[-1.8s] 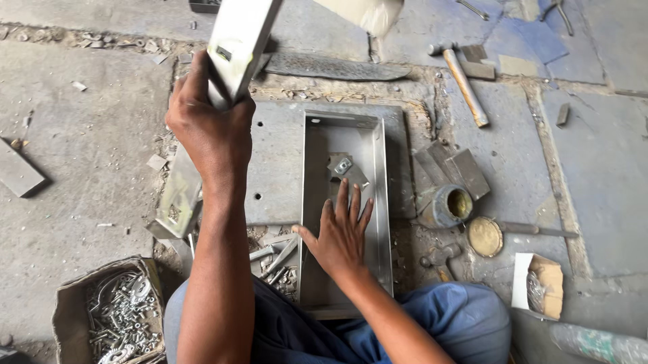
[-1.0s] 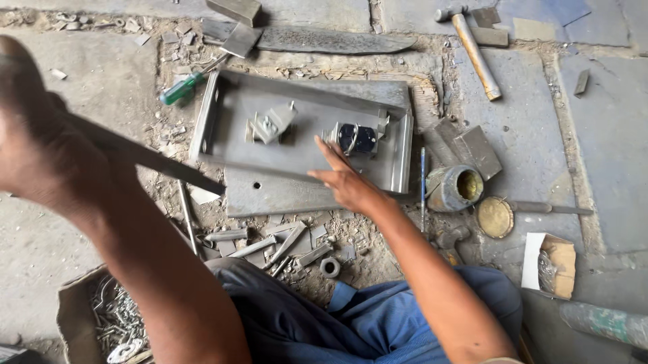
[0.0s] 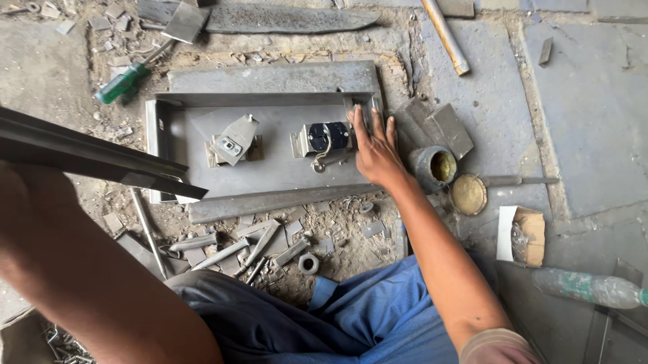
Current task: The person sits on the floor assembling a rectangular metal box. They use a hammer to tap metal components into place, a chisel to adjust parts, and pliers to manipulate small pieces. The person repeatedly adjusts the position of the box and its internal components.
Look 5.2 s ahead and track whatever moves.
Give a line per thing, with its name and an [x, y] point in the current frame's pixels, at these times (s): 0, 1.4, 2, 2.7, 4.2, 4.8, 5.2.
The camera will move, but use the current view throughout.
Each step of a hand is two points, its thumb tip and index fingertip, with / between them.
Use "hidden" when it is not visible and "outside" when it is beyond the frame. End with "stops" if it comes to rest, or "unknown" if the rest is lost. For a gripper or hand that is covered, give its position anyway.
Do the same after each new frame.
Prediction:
rectangular metal lock box: [265, 148] [272, 156] [269, 153] [249, 170] stops
L-shaped metal bolt bar: [81, 154] [69, 158] [65, 151] outside outside [160, 62] [316, 101]
left hand: outside outside outside outside outside [220, 64]/[185, 31] [306, 142]/[272, 150]
right hand: [366, 149]/[361, 106] [375, 126]/[362, 83] [411, 150]/[365, 125] [313, 176]/[323, 115] [308, 160]/[310, 111] [246, 124]/[244, 101] [303, 118]/[306, 111]

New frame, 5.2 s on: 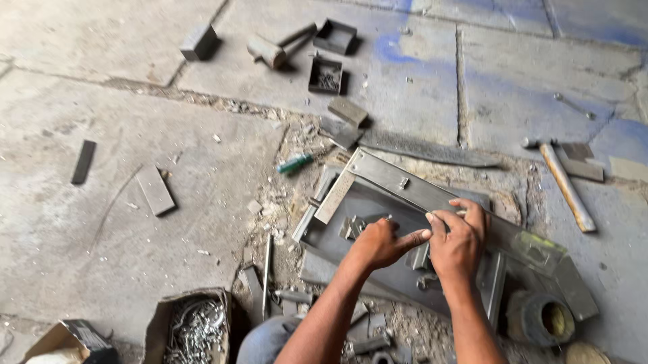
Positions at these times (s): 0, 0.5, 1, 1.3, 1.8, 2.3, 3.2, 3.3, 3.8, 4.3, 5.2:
rectangular metal lock box: [400, 248] [393, 239] [393, 238] [389, 238] [386, 236] [385, 239] [388, 236] [394, 238] [391, 237] [392, 239] [395, 227]
L-shaped metal bolt bar: [446, 207] [428, 220] [418, 212] [415, 210] [412, 215] [405, 212] [392, 210] [393, 210] [402, 219] [407, 223] [435, 216]
left hand: [427, 237]/[391, 234] [384, 267]/[360, 237] [373, 240]/[346, 215] [366, 230]/[345, 222] [372, 231]/[347, 223] [374, 228]/[346, 225] [341, 208]/[322, 199] [309, 189]/[298, 183] [313, 201]/[305, 209] [321, 200]/[313, 204] [384, 272]/[389, 277]
right hand: [431, 217]/[435, 212] [410, 229]/[415, 226] [401, 223]/[407, 222] [402, 223]/[407, 220] [399, 225]/[404, 223] [393, 224]/[398, 224] [396, 224]/[397, 225] [397, 225]/[399, 229] [404, 228]/[408, 238] [404, 232]/[407, 238] [557, 328]/[586, 315]

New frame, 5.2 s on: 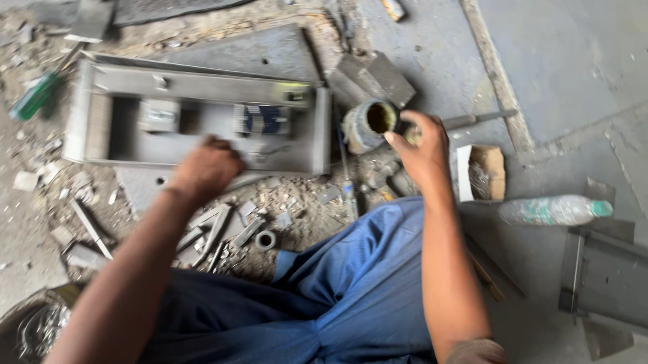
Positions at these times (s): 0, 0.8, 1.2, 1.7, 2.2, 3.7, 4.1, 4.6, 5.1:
rectangular metal lock box: [200, 116] [229, 128] [228, 109] [208, 73] [224, 68] [183, 63] stops
open grey grease jar: [370, 125] [343, 116] [390, 90] [429, 56] [446, 70] stops
round yellowish jar lid: [413, 135] [413, 135] [413, 135] [413, 135] [413, 135] [413, 135] [413, 135] [416, 140] [422, 152]
left hand: [229, 168]/[241, 168] [278, 115]/[294, 92] [268, 126]/[277, 97] [262, 134]/[259, 100] [276, 132]/[263, 92] [235, 122]/[235, 74] [147, 104]/[161, 63] [128, 98]/[140, 61] [130, 99]/[149, 66]
right hand: [387, 137]/[406, 114] [320, 138]/[382, 89] [354, 114]/[446, 73] [402, 56]/[484, 21] [297, 91]/[327, 61] [375, 106]/[333, 86] [295, 134]/[308, 106] [401, 130]/[411, 116] [393, 142]/[408, 130]

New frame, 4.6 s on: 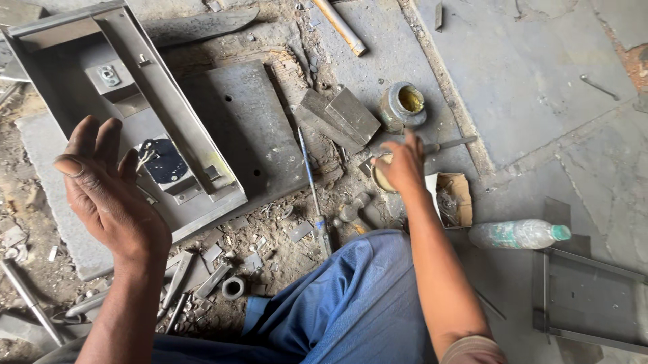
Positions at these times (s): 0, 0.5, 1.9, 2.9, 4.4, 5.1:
rectangular metal lock box: [127, 126] [127, 126] [142, 127] [114, 141] [117, 154] [119, 154]
round yellowish jar lid: [387, 173] [394, 182] [394, 211] stops
left hand: [68, 172]/[86, 122] [72, 170]/[97, 126] [202, 171]/[205, 168] [198, 185]/[187, 169] [201, 168]/[183, 175] [214, 184]/[191, 179]
right hand: [371, 163]/[380, 149] [365, 172]/[379, 160] [243, 142]/[232, 141] [279, 172]/[274, 152] [309, 204]/[276, 174] [289, 141]/[239, 131]

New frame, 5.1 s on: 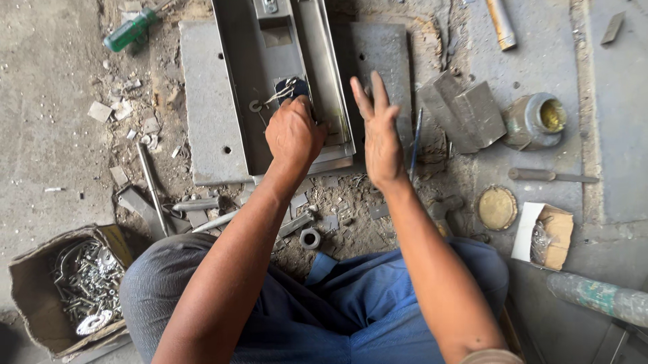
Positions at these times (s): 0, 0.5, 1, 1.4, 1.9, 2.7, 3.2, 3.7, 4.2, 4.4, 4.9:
left hand: [328, 124]/[310, 113] [323, 120]/[308, 117] [328, 124]/[310, 110] [331, 113]/[309, 111] [337, 107]/[316, 111] [361, 107]/[356, 91] [334, 61]/[356, 89] [333, 65]/[354, 50] [370, 120]/[374, 95] [351, 104]/[358, 116] [316, 110]/[323, 66]
right hand: [425, 105]/[372, 81] [333, 134]/[344, 93] [399, 135]/[395, 109] [444, 145]/[415, 126] [364, 140]/[370, 106] [441, 127]/[383, 110] [335, 142]/[341, 98] [351, 131]/[377, 110] [436, 130]/[381, 86] [365, 144]/[347, 118] [312, 156]/[326, 108]

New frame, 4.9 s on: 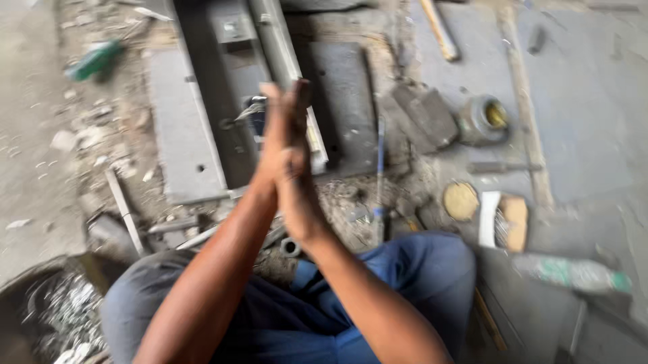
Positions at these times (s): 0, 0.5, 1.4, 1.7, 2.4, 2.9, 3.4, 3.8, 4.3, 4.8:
hammer with yellow wooden handle: [488, 318] [488, 318] [488, 318] [488, 318] [488, 318] [502, 311] outside [557, 309] [569, 284] outside
left hand: [292, 126]/[295, 86] [312, 128]/[307, 109] [270, 91]/[291, 113] [301, 87]/[320, 83] [363, 200]/[348, 186] [371, 194]/[352, 177] [385, 154]/[368, 149] [430, 61]/[411, 34] [408, 10]/outside outside
right hand: [292, 167]/[301, 124] [302, 154]/[307, 107] [338, 141]/[306, 102] [343, 138]/[316, 121] [460, 265]/[460, 259] [460, 295]/[461, 295] outside [470, 291]/[473, 290] [461, 238]/[473, 228] [567, 335]/[585, 321]

